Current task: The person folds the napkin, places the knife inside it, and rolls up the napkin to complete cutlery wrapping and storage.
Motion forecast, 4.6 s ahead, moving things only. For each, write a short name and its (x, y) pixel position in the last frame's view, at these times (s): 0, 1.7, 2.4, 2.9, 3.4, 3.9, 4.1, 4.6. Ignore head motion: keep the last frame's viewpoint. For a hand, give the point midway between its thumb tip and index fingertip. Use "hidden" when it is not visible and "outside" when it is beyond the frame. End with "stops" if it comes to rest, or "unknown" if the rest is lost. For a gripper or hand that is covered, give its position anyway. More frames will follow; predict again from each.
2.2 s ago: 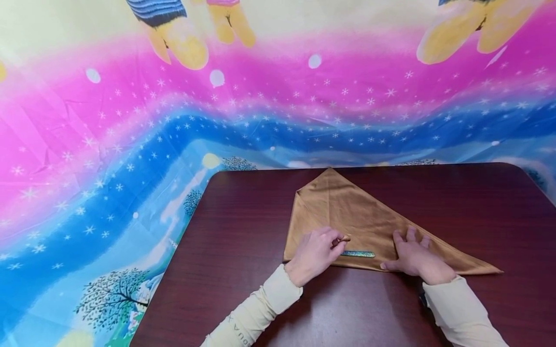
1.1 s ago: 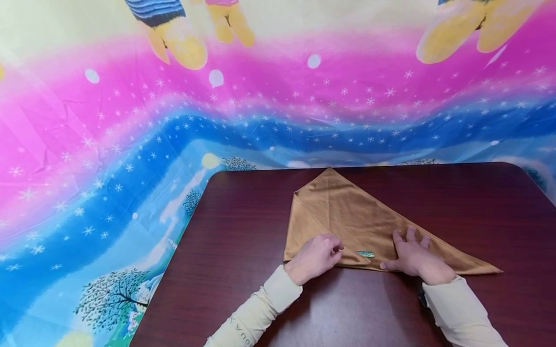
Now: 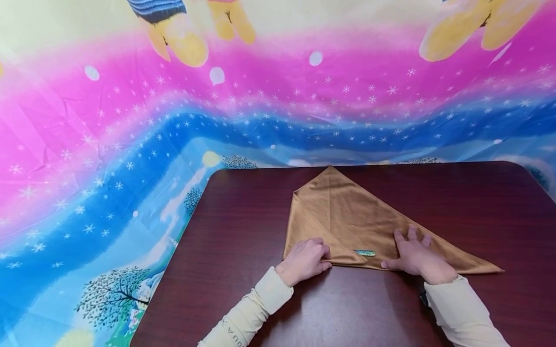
left hand: (331, 264) (306, 267) stops
right hand: (394, 248) (488, 265) (487, 271) (487, 269) (487, 265) (488, 255) (484, 251) (479, 237)

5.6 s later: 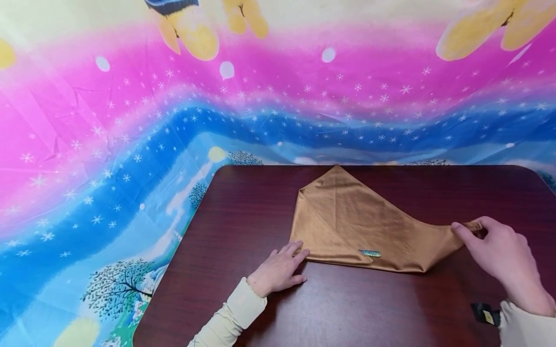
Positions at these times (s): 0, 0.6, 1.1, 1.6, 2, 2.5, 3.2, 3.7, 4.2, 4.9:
golden brown cloth napkin: (360, 225) (358, 225) (356, 224) (353, 224) (349, 223) (345, 223) (341, 222) (339, 221) stops
right hand: (467, 230) (453, 221) (441, 220) (430, 208) (420, 203) (406, 198) (390, 200) (380, 201) (369, 203) (348, 213)

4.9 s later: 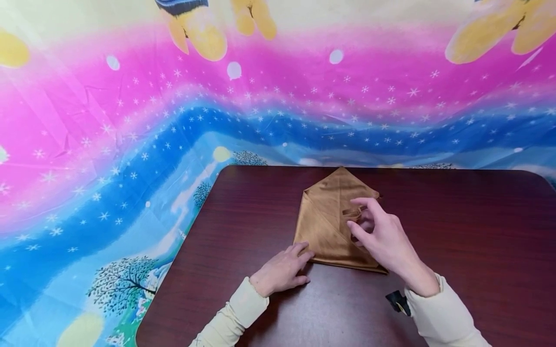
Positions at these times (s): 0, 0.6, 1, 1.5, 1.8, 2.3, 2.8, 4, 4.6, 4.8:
left hand: (315, 268) (315, 260) (316, 247) (314, 245) (313, 246) (304, 248) (295, 256) (295, 255) (300, 259) (304, 263)
right hand: (353, 215) (334, 224) (324, 231) (317, 238) (315, 242) (314, 246) (317, 245) (362, 254) (368, 259) (367, 261)

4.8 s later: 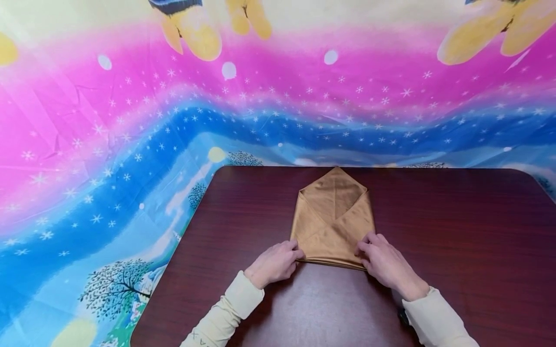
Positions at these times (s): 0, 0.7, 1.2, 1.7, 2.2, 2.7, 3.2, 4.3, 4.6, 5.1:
left hand: (300, 263) (303, 266) (302, 265) (301, 262) (298, 260) (298, 252) (298, 246) (297, 248) (298, 248) (298, 254)
right hand: (363, 260) (370, 265) (375, 267) (375, 273) (376, 269) (376, 262) (378, 257) (378, 254) (376, 253) (376, 263)

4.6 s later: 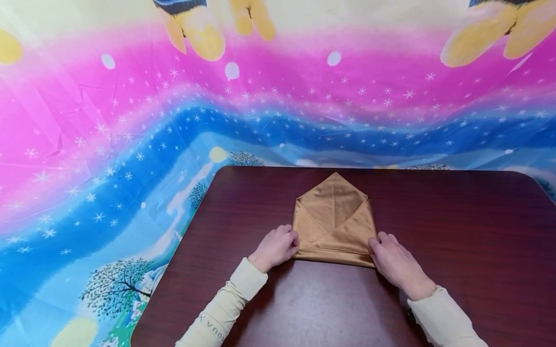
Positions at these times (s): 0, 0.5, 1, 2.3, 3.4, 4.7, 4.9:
left hand: (299, 248) (299, 254) (299, 261) (300, 244) (294, 240) (295, 251) (296, 253)

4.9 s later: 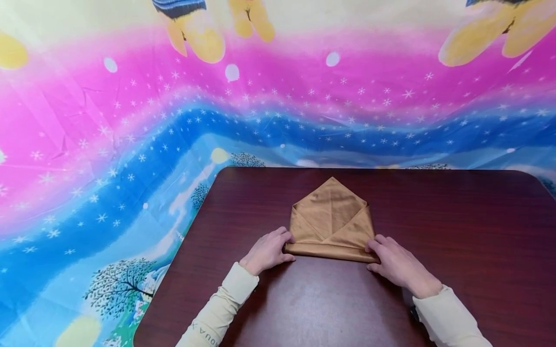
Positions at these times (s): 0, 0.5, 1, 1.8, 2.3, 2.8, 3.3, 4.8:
left hand: (297, 253) (295, 250) (294, 246) (294, 238) (293, 240) (291, 243) (290, 245) (295, 255)
right hand: (371, 261) (375, 260) (375, 256) (376, 249) (376, 248) (376, 248) (379, 252) (378, 260)

